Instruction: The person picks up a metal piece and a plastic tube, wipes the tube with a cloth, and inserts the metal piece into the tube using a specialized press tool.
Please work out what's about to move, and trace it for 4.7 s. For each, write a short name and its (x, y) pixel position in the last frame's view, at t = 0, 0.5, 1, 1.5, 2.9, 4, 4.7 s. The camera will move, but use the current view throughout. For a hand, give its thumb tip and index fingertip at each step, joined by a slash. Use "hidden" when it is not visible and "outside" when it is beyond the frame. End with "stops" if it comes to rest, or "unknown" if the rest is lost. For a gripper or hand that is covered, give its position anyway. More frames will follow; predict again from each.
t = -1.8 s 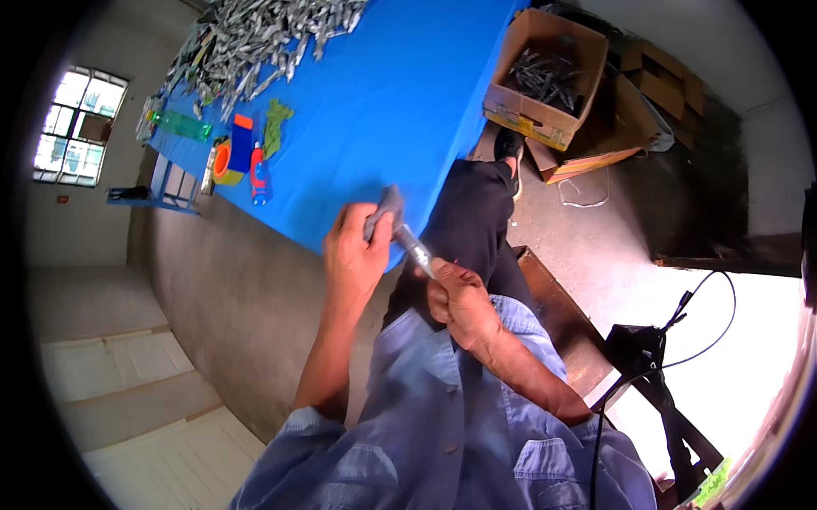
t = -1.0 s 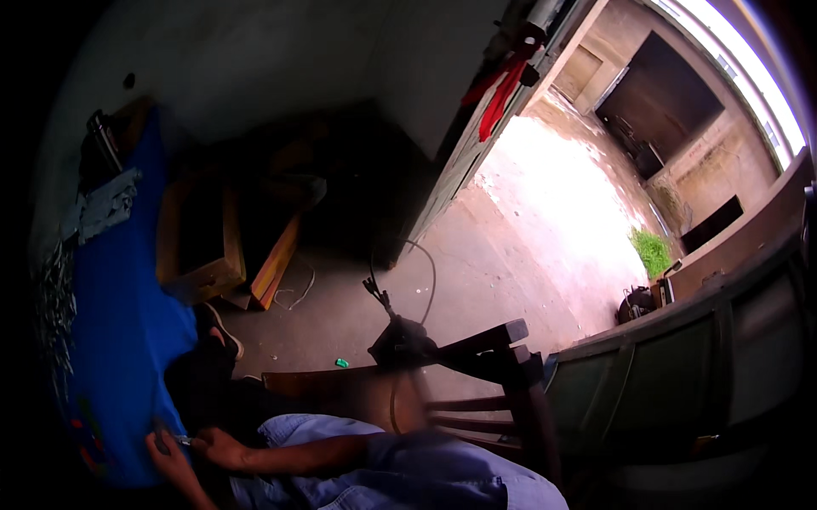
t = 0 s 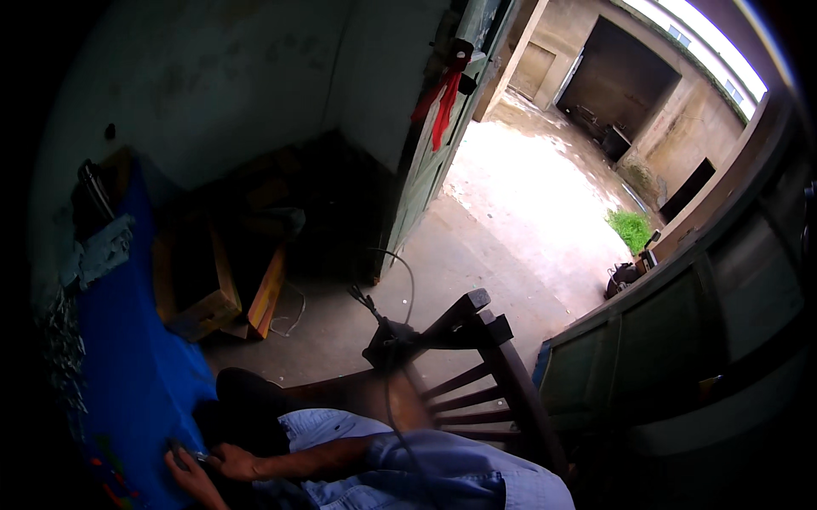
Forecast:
left hand: (178, 448)/(170, 447) (193, 448)/(188, 449) stops
right hand: (208, 459)/(213, 462) (221, 454)/(227, 458) (221, 460)/(232, 464) (218, 464)/(231, 469) (214, 462)/(227, 470) (219, 458)/(235, 465) (223, 457)/(241, 466)

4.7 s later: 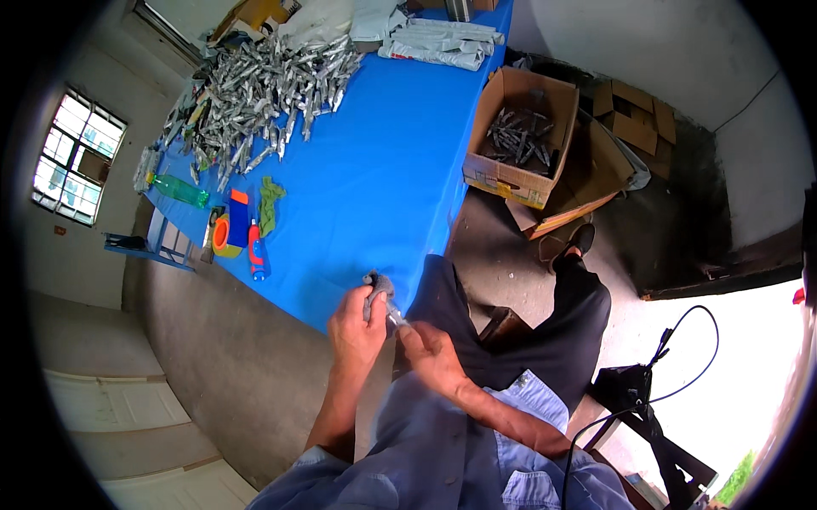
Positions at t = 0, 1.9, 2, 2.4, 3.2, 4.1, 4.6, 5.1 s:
gray cloth: (378, 287) (345, 278) (345, 278) (349, 281) (411, 316) (393, 291) (414, 311) (425, 201)
metal piece in clear plastic tube: (394, 315) (395, 311) (396, 311) (393, 311) (389, 301) (402, 316) (392, 298) (442, 239)
left hand: (379, 294)/(370, 290) (378, 302)/(377, 296) (378, 302)/(377, 295) (348, 293)/(340, 276) (399, 326)/(395, 316) (388, 309)/(384, 299) (408, 321)/(403, 311) (419, 211)/(416, 202)
right hand: (402, 328)/(408, 346) (411, 333)/(405, 345) (411, 333)/(405, 345) (412, 334)/(403, 343) (411, 336)/(400, 336) (411, 332)/(402, 339) (419, 325)/(414, 340) (455, 252)/(444, 264)

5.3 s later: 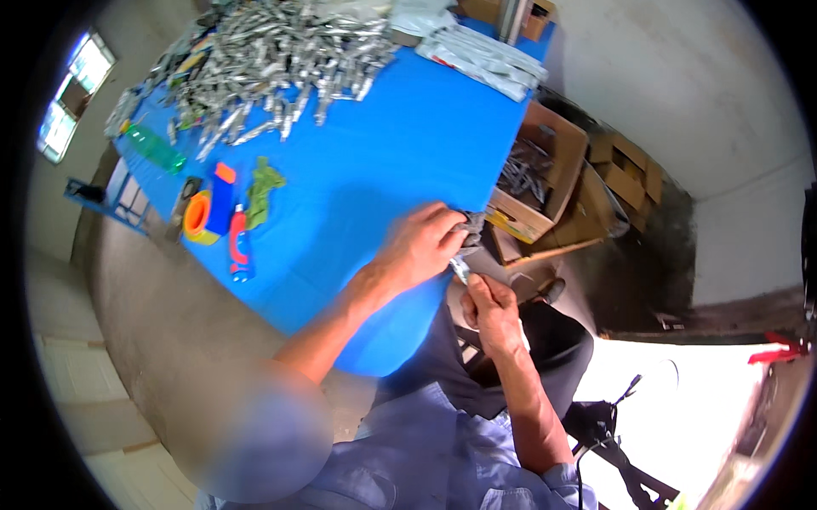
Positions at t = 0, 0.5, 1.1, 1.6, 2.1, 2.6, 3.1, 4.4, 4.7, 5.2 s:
gray cloth: (471, 228) (459, 220) (469, 235) (478, 246) (461, 219) (458, 217) (472, 236) (472, 243) (467, 227) (459, 223)
metal piece in clear plastic tube: (460, 266) (456, 266) (459, 256) (447, 237) (459, 258) (457, 257) (457, 243) (457, 250) stops
left hand: (459, 233)/(457, 225) (449, 239)/(452, 228) (455, 255)/(455, 248) (459, 265)/(464, 255) (449, 237)/(450, 229) (447, 233)/(447, 224) (454, 260)/(459, 251) (451, 255)/(453, 247) (450, 245)/(451, 236) (446, 234)/(445, 225)
right hand: (471, 277)/(461, 293) (469, 276)/(459, 285) (471, 270)/(467, 284) (471, 269)/(467, 284) (473, 267)/(468, 281) (473, 269)/(469, 284) (473, 270)/(466, 282) stops

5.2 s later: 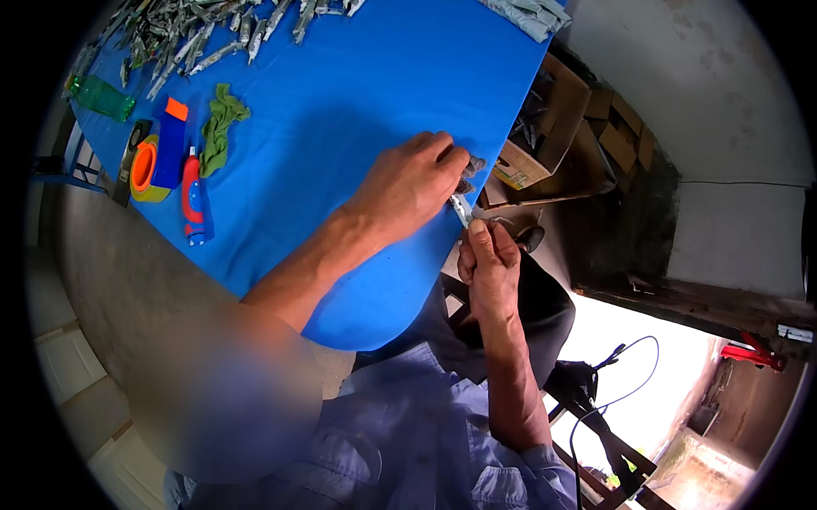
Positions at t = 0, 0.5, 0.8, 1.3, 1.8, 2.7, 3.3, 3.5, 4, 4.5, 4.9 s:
gray cloth: (470, 170) (475, 187) (486, 206) (474, 170) (465, 170) (405, 220) (376, 319) (377, 330) (365, 385) (395, 305) (428, 284)
metal piece in clear plastic tube: (461, 207) (465, 212) (457, 187) (461, 207) (458, 205) (445, 178) (426, 170) (429, 181) (437, 209) (432, 217) (402, 228)
left hand: (452, 181)/(454, 171) (452, 193)/(459, 183) (463, 208)/(463, 201) (453, 183)/(456, 174) (443, 182)/(447, 170) (391, 226)/(385, 214) (367, 309)/(354, 299) (367, 320)/(354, 309) (362, 372)/(353, 360) (373, 299)/(367, 294) (406, 274)/(400, 264)
right hand: (475, 222)/(466, 231) (475, 222)/(469, 233) (474, 219)/(467, 232) (474, 217)/(466, 229) (473, 219)/(465, 229) (469, 209)/(465, 219) (443, 201)/(442, 195) (447, 210)/(445, 212) (466, 234)/(459, 231) (458, 253)/(447, 251) (432, 273)/(432, 262)

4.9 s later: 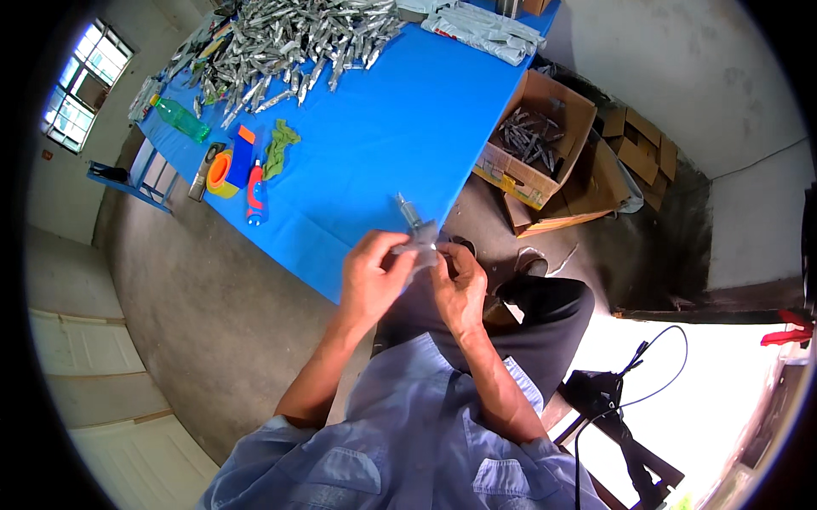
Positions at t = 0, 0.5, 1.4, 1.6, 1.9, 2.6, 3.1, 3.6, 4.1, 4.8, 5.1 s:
gray cloth: (420, 247) (425, 210) (405, 193) (421, 222) (407, 207) (398, 211) (361, 201) (353, 208) stops
metal piece in clear plastic tube: (412, 219) (427, 236) (418, 233) (425, 240) (421, 239) (419, 242) (428, 242) (441, 276) (478, 300) (500, 314) (505, 321)
left hand: (409, 248)/(404, 239) (416, 212)/(414, 204) (400, 193)/(395, 188) (417, 233)/(412, 225) (401, 211)/(397, 206) (391, 216)/(386, 209) (377, 232)/(364, 211) (449, 295)/(448, 275) (469, 309)/(475, 295) (493, 325)/(499, 310) (498, 331)/(504, 318)
right hand: (437, 256)/(439, 249) (437, 253)/(434, 251) (427, 258)/(426, 257) (429, 264)/(431, 262) (431, 263)/(432, 263) (425, 267)/(431, 266) (443, 275)/(438, 276) (458, 306)/(459, 294) (486, 310)/(487, 300) (510, 323)/(510, 318) (512, 330)/(514, 326)

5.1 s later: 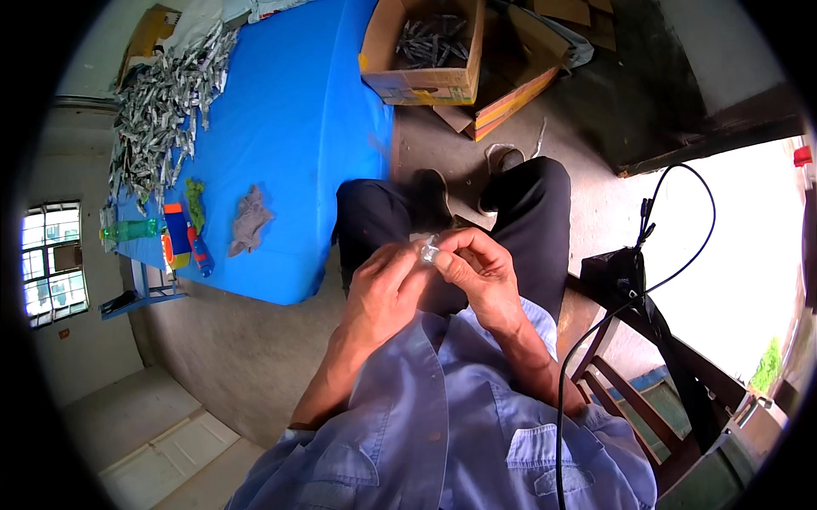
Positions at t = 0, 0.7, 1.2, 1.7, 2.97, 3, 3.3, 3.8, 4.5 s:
metal piece in clear plastic tube: (429, 251) (434, 261) (441, 269) (438, 275) (434, 261) (435, 259) (425, 265) (406, 265) (374, 261)
left hand: (429, 265)/(427, 248) (434, 283)/(434, 268) (428, 282)/(427, 263) (428, 281)/(424, 269) (418, 282)/(414, 268) (417, 282)/(413, 268) (411, 272)/(409, 253) (374, 240)/(381, 239) (327, 235)/(337, 236)
right hand: (440, 259)/(440, 253) (435, 284)/(432, 255) (442, 283)/(440, 261) (441, 289)/(438, 264) (435, 283)/(434, 258) (435, 282)/(435, 257) (427, 287)/(425, 261) (425, 290)/(416, 277) (423, 286)/(407, 278)

